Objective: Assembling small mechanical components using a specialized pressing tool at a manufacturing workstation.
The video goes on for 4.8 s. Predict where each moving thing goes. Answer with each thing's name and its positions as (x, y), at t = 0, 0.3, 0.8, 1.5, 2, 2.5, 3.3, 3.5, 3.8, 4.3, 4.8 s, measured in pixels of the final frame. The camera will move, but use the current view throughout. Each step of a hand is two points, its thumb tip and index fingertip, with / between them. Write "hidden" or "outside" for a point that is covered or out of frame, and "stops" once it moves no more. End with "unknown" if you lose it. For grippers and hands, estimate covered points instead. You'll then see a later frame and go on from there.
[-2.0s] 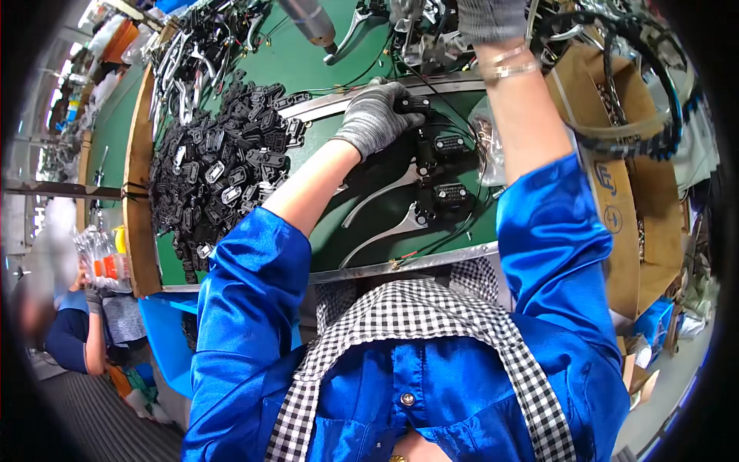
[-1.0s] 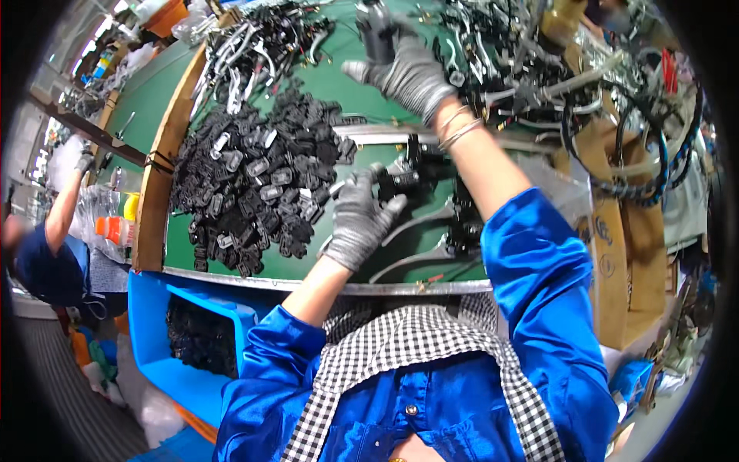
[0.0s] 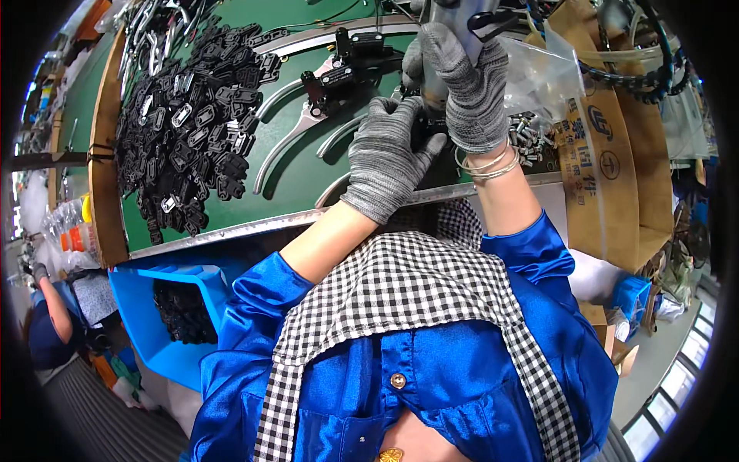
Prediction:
silver pneumatic screwdriver: (450, 40) (453, 39) (454, 49) (439, 50) (443, 54) (449, 50) (436, 65) (445, 16) (428, 18) (429, 19) (451, 42)
black brake lever assembly with silver handle: (430, 122) (424, 120) (426, 123) (422, 123) (422, 121) (421, 119) (418, 116) (418, 118) (418, 128) (417, 162) (418, 124)
right hand: (427, 45)/(422, 33) (426, 36)/(425, 29) (428, 48)/(418, 44) (430, 37)/(424, 24) (437, 46)/(431, 28) (446, 46)/(447, 28) (432, 40)/(425, 28) (396, 67)/(409, 20) (401, 46)/(391, 27) (379, 48)/(413, 12) (403, 51)/(417, 30)

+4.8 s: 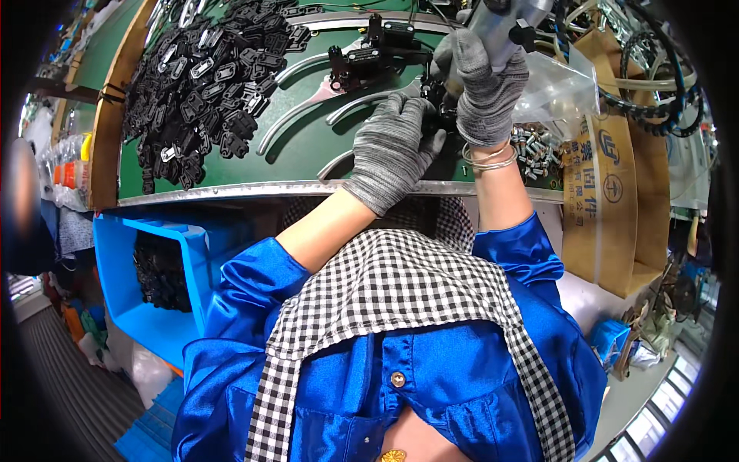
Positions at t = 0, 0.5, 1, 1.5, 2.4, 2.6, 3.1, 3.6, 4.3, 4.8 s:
silver pneumatic screwdriver: (497, 35) (494, 29) (473, 22) (448, 24) hidden hidden hidden outside stops
gold auto-feed screw driving tool: hidden hidden hidden hidden hidden hidden hidden hidden (527, 14) (508, 21)
black brake lever assembly with silver handle: (440, 118) (439, 116) (442, 113) (444, 124) (449, 139) (447, 140) (448, 141) (464, 128) (476, 97) (472, 100)
left hand: (435, 132)/(423, 110) (435, 130)/(427, 105) (433, 133)/(426, 106) (433, 150)/(430, 118) (434, 165)/(440, 137) (433, 168)/(440, 139) (432, 167)/(439, 139) (447, 151)/(447, 122) (464, 123)/(455, 98) (462, 124)/(453, 100)
right hand: (446, 38)/(461, 26) (441, 34)/(451, 29) outside outside (456, 162)/(457, 119) (454, 165)/(454, 122) (454, 167)/(455, 126) unknown

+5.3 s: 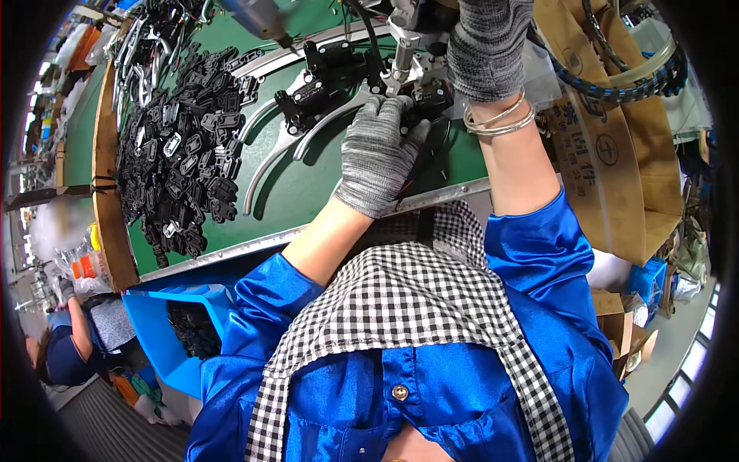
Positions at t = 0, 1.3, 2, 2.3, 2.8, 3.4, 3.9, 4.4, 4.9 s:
silver pneumatic screwdriver: (256, 16) outside outside outside outside outside outside (427, 12) (419, 16)
black brake lever assembly with silver handle: (420, 106) (397, 126) (397, 126) (397, 126) (397, 126) (397, 126) (397, 126) (417, 116) (407, 114)
left hand: (421, 123)/(405, 104) (327, 14)/(319, 15) (340, 53)/(346, 57) (344, 77)/(346, 71) (349, 73)/(352, 66) (309, 71)/(304, 60) outside (401, 123)/(374, 86) (417, 128)/(383, 89)
right hand: outside outside outside outside outside outside outside outside (370, 28)/(376, 15)

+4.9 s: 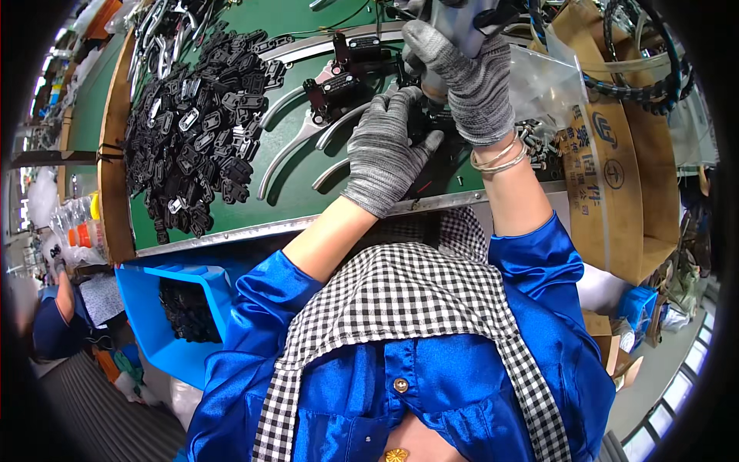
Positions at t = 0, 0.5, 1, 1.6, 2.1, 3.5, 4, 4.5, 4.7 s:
silver pneumatic screwdriver: (456, 32) (459, 35) (458, 36) (452, 45) (443, 34) outside stops
black brake lever assembly with silver handle: (427, 119) (429, 120) (426, 117) (418, 118) (413, 114) (449, 126) (433, 138) stops
black brake lever assembly with silver handle: (410, 75) (410, 75) (410, 75) (410, 75) (410, 75) (410, 75) (410, 75) (445, 79) (432, 82)
black brake lever assembly with silver handle: (331, 94) (331, 94) (331, 94) (331, 94) (331, 94) (331, 94) (370, 95) (375, 100) (373, 91)
black brake lever assembly with silver handle: (356, 53) (356, 53) (356, 53) (356, 53) (356, 53) (356, 53) (361, 47) (328, 83) (318, 87)
left hand: (433, 133)/(407, 93) (436, 133)/(406, 91) (433, 129)/(404, 92) (431, 127)/(403, 90) (426, 126)/(401, 88) (385, 114)/(348, 64) (355, 135)/(333, 91) (310, 161)/(295, 144) (316, 155)/(302, 142)
right hand: (412, 36)/(416, 25) (427, 45)/(416, 33) (426, 43)/(415, 44) (409, 46)/(415, 31) (402, 40)/(408, 28) (466, 126)/(471, 73) (458, 151)/(467, 118) (454, 90)/(450, 56) (445, 93)/(436, 62)

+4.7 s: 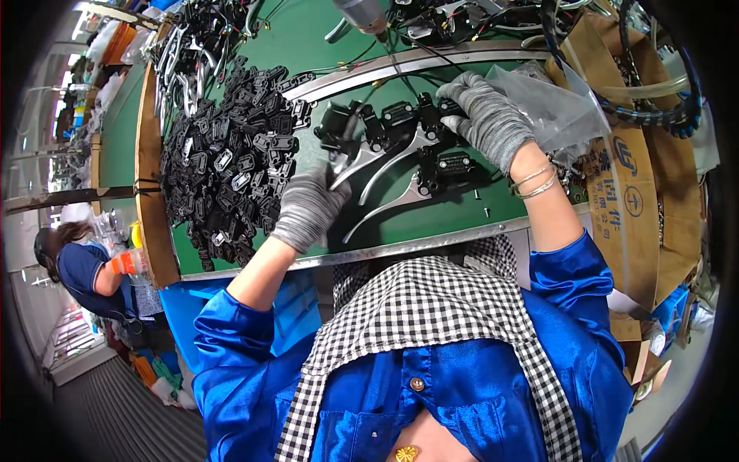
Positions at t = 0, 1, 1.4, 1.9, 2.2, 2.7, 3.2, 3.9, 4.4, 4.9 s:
black brake lever assembly with silver handle: (442, 169) (442, 169) (427, 164) (404, 160) (317, 137) hidden outside outside (442, 31) (471, 91)
black brake lever assembly with silver handle: (439, 115) (415, 121) (393, 165) (357, 142) (238, 141) (267, 4) outside outside (330, 48) (380, 91)
black brake lever assembly with silver handle: (389, 124) (389, 96) (384, 134) (351, 120) (213, 134) outside hidden outside (326, 11) (357, 39)
black brake lever assembly with silver handle: (337, 127) (360, 78) (362, 136) (337, 110) (199, 123) outside hidden outside (305, 43) (322, 104)
left hand: (343, 187)/(329, 175) (364, 154)/(349, 141) (375, 210)/(368, 184) (373, 205)/(354, 182) (339, 189)/(317, 187) outside outside (348, 84)/(307, 53) (407, 136)/(390, 104) (430, 170)/(421, 147)
right hand: (456, 120)/(444, 90) (432, 127)/(436, 101) (449, 167)/(447, 138) (465, 151)/(466, 124) (681, 280)/(677, 261) (636, 163)/(635, 153) (622, 149)/(619, 130) (611, 122)/(604, 111) (620, 113)/(619, 110) (666, 176)/(674, 143)

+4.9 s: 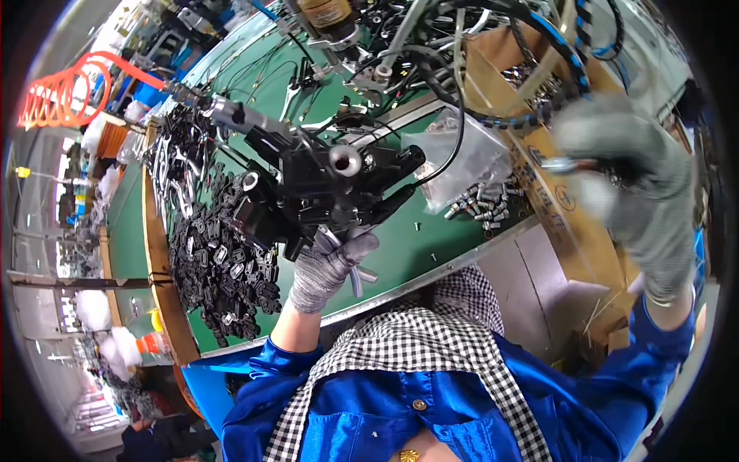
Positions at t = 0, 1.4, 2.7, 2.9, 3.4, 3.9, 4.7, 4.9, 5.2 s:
black brake lever assembly with silver handle: (381, 171) (385, 179) (397, 197) (399, 194) (380, 189) (385, 194) (391, 200) (392, 201) (387, 196)
black brake lever assembly with silver handle: (321, 185) (372, 233) (403, 265) (405, 268) (342, 236) (379, 260) (403, 274) (404, 275) (396, 269)
black brake lever assembly with silver handle: (283, 156) (276, 202) (288, 228) (287, 233) (273, 194) (273, 216) (281, 242) (285, 249) (270, 237)
black brake lever assembly with silver handle: (266, 217) (294, 279) (325, 309) (329, 313) (278, 263) (303, 299) (328, 318) (332, 322) (319, 315)
silver bolts with copper washers: (572, 165) (431, 161) (442, 171) (441, 169) (437, 169) (434, 171) (441, 175) (443, 174) (429, 172)
left hand: (374, 242)/(365, 222) (368, 243)/(352, 221) (366, 260)/(349, 235) (368, 255)/(352, 232) (383, 253)/(370, 227) (366, 257)/(355, 233) (362, 254)/(349, 231) (360, 256)/(347, 233) (353, 252)/(341, 231)
right hand: (582, 176)/(580, 138) (433, 145)/(442, 146) (435, 149)/(451, 157) (436, 145)/(445, 158) (450, 183)/(439, 151) (447, 172)/(452, 156) (440, 143)/(445, 177) (437, 138)/(442, 182) (434, 164)/(443, 161)

